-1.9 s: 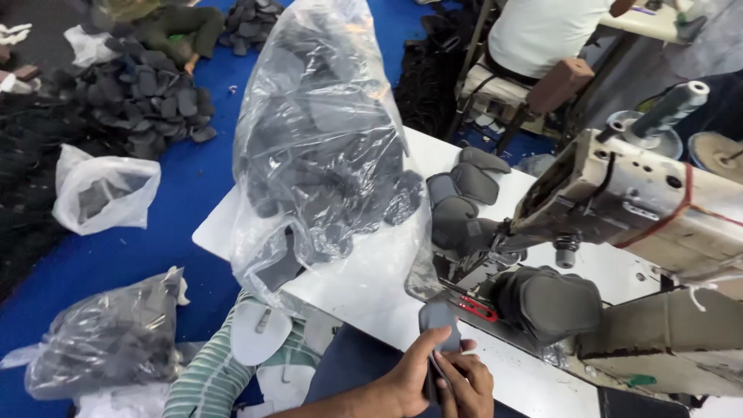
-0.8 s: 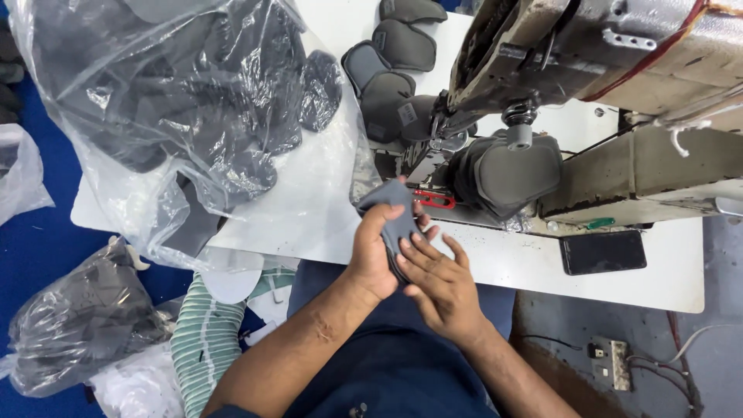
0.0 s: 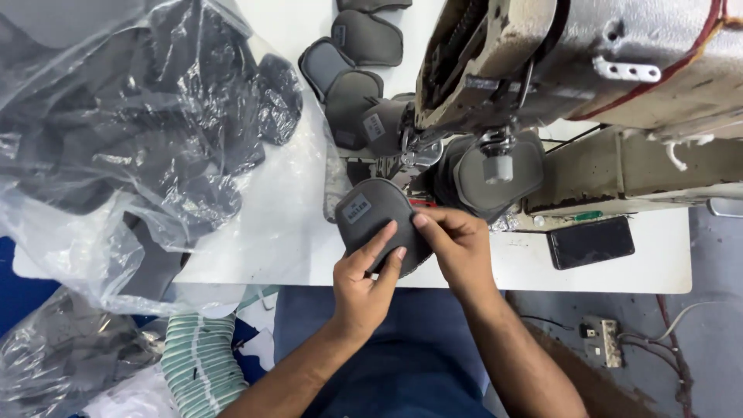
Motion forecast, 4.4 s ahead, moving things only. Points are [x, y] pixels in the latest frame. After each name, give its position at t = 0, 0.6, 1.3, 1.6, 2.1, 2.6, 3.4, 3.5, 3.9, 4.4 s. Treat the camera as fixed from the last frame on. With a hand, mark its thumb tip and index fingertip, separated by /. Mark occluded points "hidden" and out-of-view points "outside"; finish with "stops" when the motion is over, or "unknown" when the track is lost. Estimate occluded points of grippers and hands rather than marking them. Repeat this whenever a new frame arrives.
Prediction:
dark grey fabric pad: [381, 224] [383, 184] [358, 119] [347, 139] [353, 160] [368, 159] [362, 163] [366, 158] [371, 133] [381, 97]
left hand: [404, 252]/[399, 225] [410, 202]/[383, 166] [375, 162]/[386, 104] [360, 160]/[334, 127] [348, 183]/[354, 186] [351, 176]/[365, 214] [381, 175]/[372, 168] [388, 172]/[381, 163] [393, 147]/[394, 149] [392, 110]/[388, 122]
right hand: [422, 221]/[415, 211] [415, 162]/[433, 168] [398, 165]/[419, 186] [393, 169]/[416, 185] [402, 176]/[408, 184] [400, 170]/[390, 179] [410, 178]/[399, 178] [418, 183]/[406, 178] [656, 227]/[690, 217] [696, 213]/[706, 207]

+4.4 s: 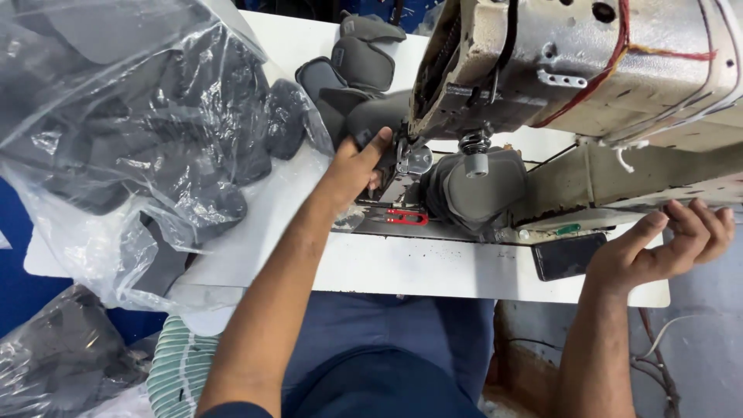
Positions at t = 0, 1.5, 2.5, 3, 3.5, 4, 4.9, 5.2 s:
dark grey fabric pad: hidden [343, 295] [366, 245] [380, 236] [393, 216] [379, 167] [355, 157] [373, 177]
left hand: [387, 131]/[384, 141] [319, 321]/[331, 302] [346, 219]/[371, 208] [383, 247]/[335, 213] [422, 234]/[404, 203] [397, 189]/[389, 151] [354, 165]/[339, 153] [386, 194]/[384, 190]
right hand: [661, 216]/[671, 211] [427, 295]/[464, 263] [394, 291]/[370, 272] [412, 255]/[404, 246] [424, 200]/[423, 195] [415, 183]/[429, 181] [404, 172]/[422, 187] [419, 180]/[433, 190]

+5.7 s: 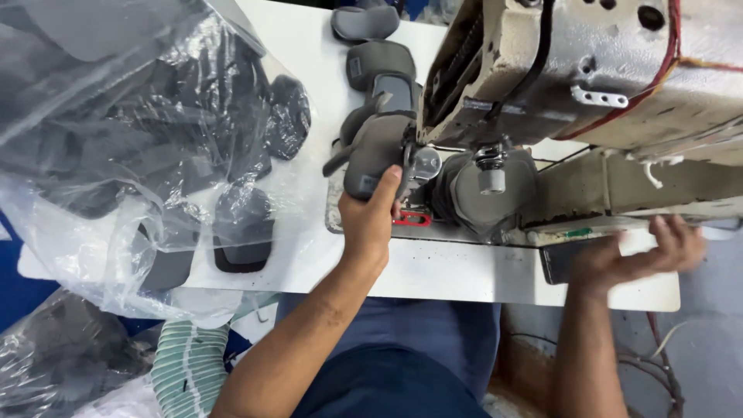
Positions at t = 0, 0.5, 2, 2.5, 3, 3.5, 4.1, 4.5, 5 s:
dark grey fabric pad: [377, 157] [370, 136] stops
dark grey fabric pad: [243, 229] [243, 229] [363, 272] [353, 246] [386, 211] [389, 195] [373, 144] [349, 143] [352, 164]
left hand: [396, 169]/[393, 169] [367, 226]/[347, 238] [355, 249]/[363, 210] [356, 235]/[339, 193] [415, 242]/[406, 216] [424, 223]/[401, 195] [378, 175]/[390, 129] [385, 175]/[361, 137] [364, 190]/[361, 188]
right hand: [608, 222]/[660, 220] [476, 290]/[464, 298] [397, 307]/[374, 285] [377, 307]/[378, 272] [429, 200]/[422, 198] [413, 181]/[423, 168] [392, 192]/[413, 205] [398, 181]/[418, 194] [401, 189]/[418, 199]

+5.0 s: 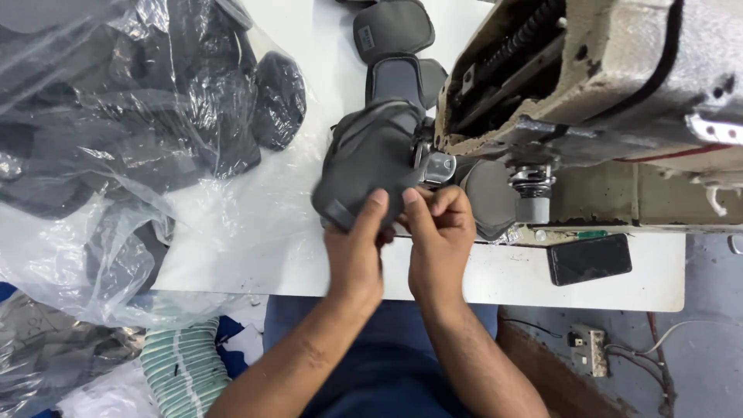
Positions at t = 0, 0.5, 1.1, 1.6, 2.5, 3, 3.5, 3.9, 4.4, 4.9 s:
dark grey fabric pad: [366, 172] [386, 154] [398, 157] [326, 166] stops
dark grey fabric pad: [125, 250] [125, 250] [125, 250] [146, 256] [397, 297] [376, 267] [399, 239] [405, 235] [380, 185] [376, 142]
left hand: [375, 196]/[371, 191] [406, 172]/[420, 188] [393, 172]/[387, 198] [165, 274]/[141, 241] [401, 294]/[407, 253] [366, 236]/[382, 218] [412, 271]/[411, 250] [442, 275]/[419, 238] [397, 216]/[387, 170] [395, 182]/[380, 130]

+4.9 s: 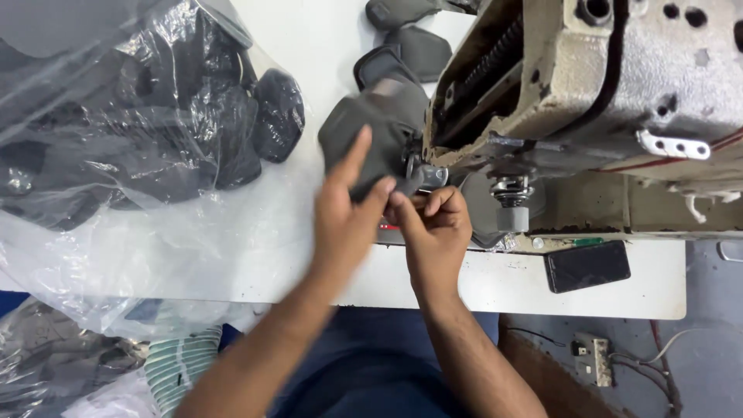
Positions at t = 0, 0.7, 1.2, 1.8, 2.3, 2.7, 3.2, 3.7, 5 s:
dark grey fabric pad: [366, 145] [377, 196] [385, 167] [343, 129] stops
dark grey fabric pad: hidden hidden hidden hidden hidden [185, 225] [361, 345] [353, 311] [372, 170]
left hand: [388, 184]/[371, 133] [392, 220]/[417, 224] [398, 185]/[411, 200] [340, 226]/[334, 228] [209, 224]/[181, 188] [214, 233]/[187, 194] [350, 320]/[375, 265] [341, 262]/[359, 230] [377, 200]/[389, 150]
right hand: [404, 196]/[428, 211] [432, 222]/[452, 228] [672, 266]/[737, 260] [430, 282]/[438, 286] [427, 279]/[437, 284] [454, 287]/[452, 294] [374, 360]/[367, 332] [377, 343]/[367, 321] [397, 216]/[415, 222]

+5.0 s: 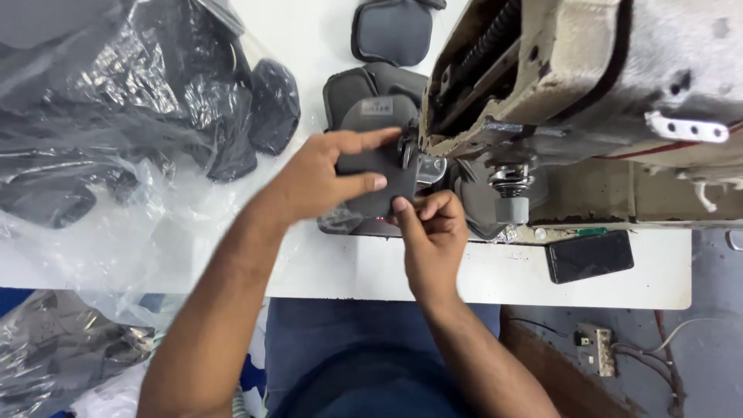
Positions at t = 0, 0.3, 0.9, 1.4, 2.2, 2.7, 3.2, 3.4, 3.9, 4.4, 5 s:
dark grey fabric pad: [380, 153] [359, 131] [369, 180] [362, 142] [362, 161] stops
dark grey fabric pad: hidden hidden hidden hidden hidden hidden [355, 319] [383, 283] [354, 309] [356, 304] [373, 274]
left hand: [383, 186]/[397, 134] [381, 167]/[363, 111] [385, 206]/[390, 204] [381, 154]/[383, 138] [182, 236]/[192, 250] [249, 147]/[225, 114] [339, 331]/[331, 315] [367, 339]/[318, 280] [328, 292]/[360, 240] [338, 274]/[370, 249] [359, 280]/[336, 245]
right hand: [403, 204]/[422, 211] [402, 182]/[425, 195] [443, 205]/[458, 212] [665, 247]/[711, 248] [445, 274]/[454, 285] [452, 267]/[462, 278] [353, 353]/[348, 324] [392, 307]/[391, 283] [353, 372]/[359, 318] [381, 343]/[359, 320] [395, 305]/[392, 285]

